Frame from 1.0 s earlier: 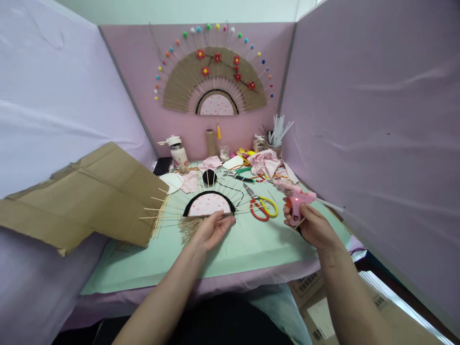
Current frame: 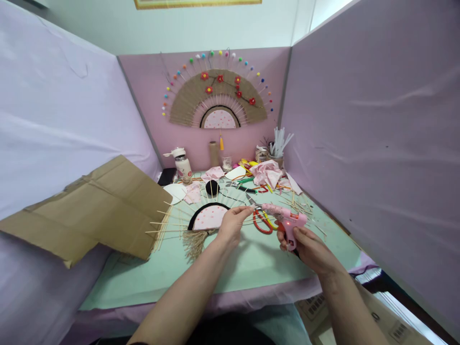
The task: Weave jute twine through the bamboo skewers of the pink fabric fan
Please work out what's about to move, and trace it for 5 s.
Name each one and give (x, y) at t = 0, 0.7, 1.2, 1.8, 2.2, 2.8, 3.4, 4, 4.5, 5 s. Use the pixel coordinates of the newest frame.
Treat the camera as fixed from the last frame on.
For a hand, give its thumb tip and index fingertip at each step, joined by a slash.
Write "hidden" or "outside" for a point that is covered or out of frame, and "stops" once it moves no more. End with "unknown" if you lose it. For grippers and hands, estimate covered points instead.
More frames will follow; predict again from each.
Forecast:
pink fabric fan with bamboo skewers: (210, 217) (210, 217) (210, 217) (210, 217) (214, 216) (216, 210) stops
pink hot glue gun: (289, 219) (317, 212) (328, 212) (304, 213) (284, 215) (290, 235) (284, 240) (283, 242) stops
left hand: (255, 207)/(253, 210) (307, 280)/(308, 283) outside/(357, 342) (252, 240)/(249, 242) (225, 226)/(224, 225) (225, 210)/(225, 214) stops
right hand: (292, 228)/(281, 230) (319, 219)/(307, 219) (330, 220)/(317, 219) (305, 219)/(294, 219) (285, 222)/(277, 224) (289, 245)/(276, 245) (282, 246)/(273, 249) (282, 246)/(275, 253) (280, 249)/(276, 257) (282, 250)/(271, 243)

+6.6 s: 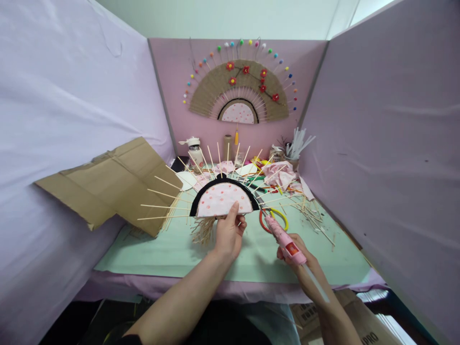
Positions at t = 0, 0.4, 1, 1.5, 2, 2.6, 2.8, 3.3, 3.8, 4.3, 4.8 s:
pink hot glue gun: (287, 243) (286, 242) (305, 213) (310, 211) (314, 214) stops
right hand: (287, 252)/(278, 251) (287, 250)/(279, 251) (308, 218)/(309, 211) (310, 210)/(310, 207) (262, 212)/(260, 212) (260, 211)/(259, 213) (260, 213)/(258, 214) (258, 214)/(258, 215) (262, 217)/(260, 216) (260, 214)/(259, 216) (258, 214)/(258, 216)

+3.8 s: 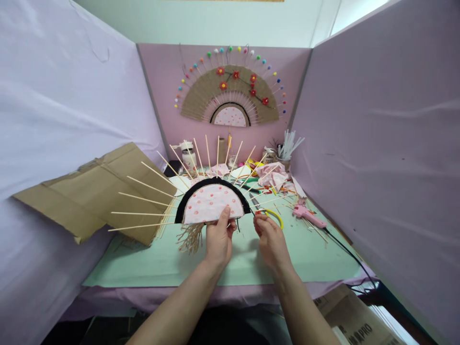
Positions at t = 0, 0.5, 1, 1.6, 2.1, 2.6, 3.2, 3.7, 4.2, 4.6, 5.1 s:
left hand: (229, 208)/(226, 208) (231, 209)/(227, 210) (229, 209)/(225, 210) (233, 211)/(230, 214) (235, 214)/(231, 216) (234, 214)/(230, 215) (231, 212)/(227, 213) (234, 214)/(230, 216) (231, 213)/(228, 215) (234, 216)/(232, 225) (237, 218)/(236, 227)
right hand: (257, 219)/(255, 218) (255, 216)/(254, 218) (253, 216)/(253, 218) (257, 217)/(256, 217) (258, 218)/(256, 219) (260, 217)/(259, 215) (254, 222)/(253, 221) (255, 224)/(260, 219) (258, 227)/(258, 217) (264, 222)/(265, 221) (257, 220)/(255, 220)

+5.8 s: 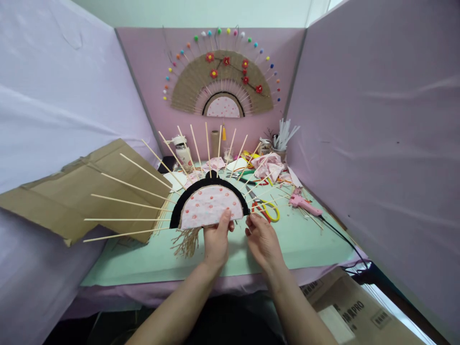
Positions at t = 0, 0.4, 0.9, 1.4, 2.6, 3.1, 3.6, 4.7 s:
left hand: (229, 210)/(227, 216) (230, 211)/(227, 216) (225, 209)/(222, 210) (227, 209)/(225, 204) (226, 211)/(220, 203) (232, 215)/(227, 208) unknown

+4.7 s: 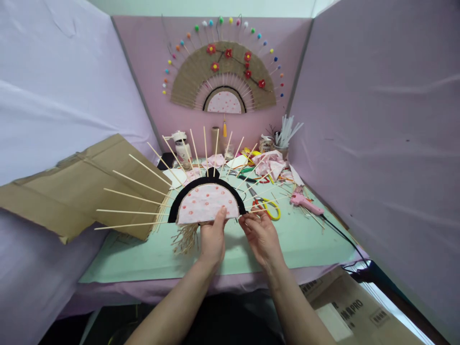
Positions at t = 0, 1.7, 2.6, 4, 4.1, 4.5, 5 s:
pink fabric fan with bamboo skewers: (207, 202) (214, 200) (197, 176) (194, 168) (196, 164) (211, 175) (222, 167)
left hand: (224, 207)/(215, 197) (229, 206)/(223, 199) (190, 179)/(192, 175) (190, 171)/(191, 168) (188, 166)/(190, 165) (205, 179)/(206, 176) (223, 196)/(226, 194)
right hand: (248, 217)/(255, 210) (243, 210)/(241, 206) (216, 182)/(217, 185) (221, 172)/(219, 173) (224, 173)/(225, 182) (226, 176)/(225, 174) (237, 172)/(237, 173)

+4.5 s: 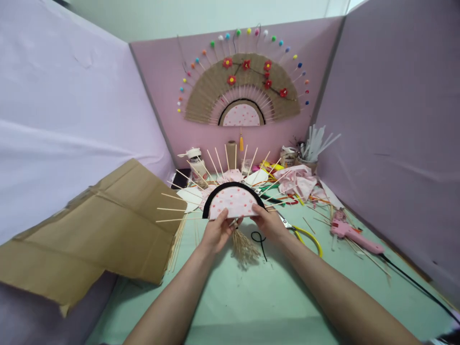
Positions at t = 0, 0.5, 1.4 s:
pink fabric fan with bamboo skewers: (234, 201) (246, 191) (244, 194)
left hand: (227, 208)/(228, 202) (250, 230)/(252, 224) (230, 212)/(228, 203)
right hand: (253, 204)/(249, 200) (265, 197)/(263, 197) (265, 199)/(261, 196)

